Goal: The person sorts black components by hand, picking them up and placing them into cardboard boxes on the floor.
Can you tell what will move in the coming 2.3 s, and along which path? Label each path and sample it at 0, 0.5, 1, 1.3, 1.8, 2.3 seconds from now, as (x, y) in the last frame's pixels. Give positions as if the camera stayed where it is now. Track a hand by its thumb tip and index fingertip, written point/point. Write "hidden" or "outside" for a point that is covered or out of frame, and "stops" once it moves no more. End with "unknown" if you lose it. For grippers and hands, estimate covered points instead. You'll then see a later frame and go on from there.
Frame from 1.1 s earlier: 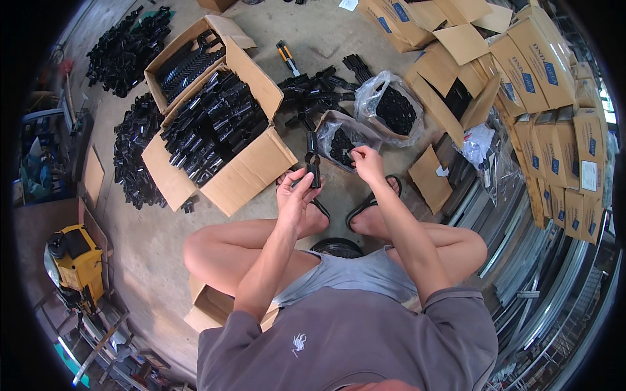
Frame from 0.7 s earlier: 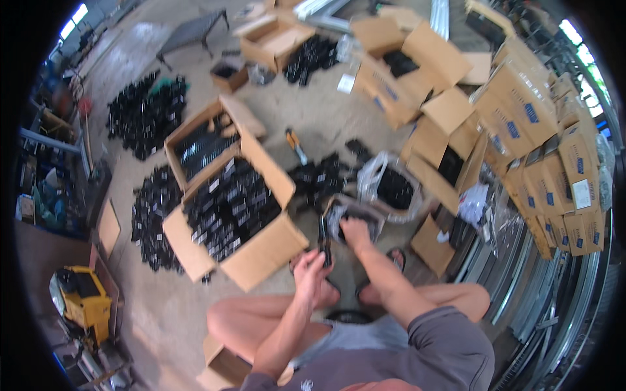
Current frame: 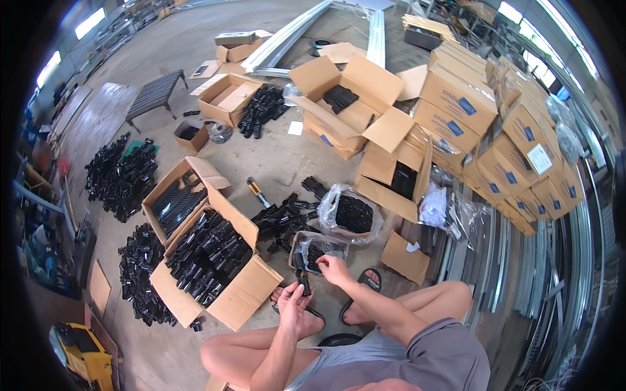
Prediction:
black metal clamp bracket: (302, 276) (308, 278) (308, 279) (306, 281) (309, 281) (313, 283)
left hand: (301, 287)/(299, 283) (306, 293)/(303, 286) (305, 294)/(302, 287) (305, 295)/(300, 288) (306, 296)/(301, 289) (311, 297)/(305, 289)
right hand: (322, 264)/(320, 259) (322, 286)/(322, 280) (317, 287)/(316, 283) (315, 286)/(319, 287) (320, 290)/(322, 287) (324, 287)/(325, 293)

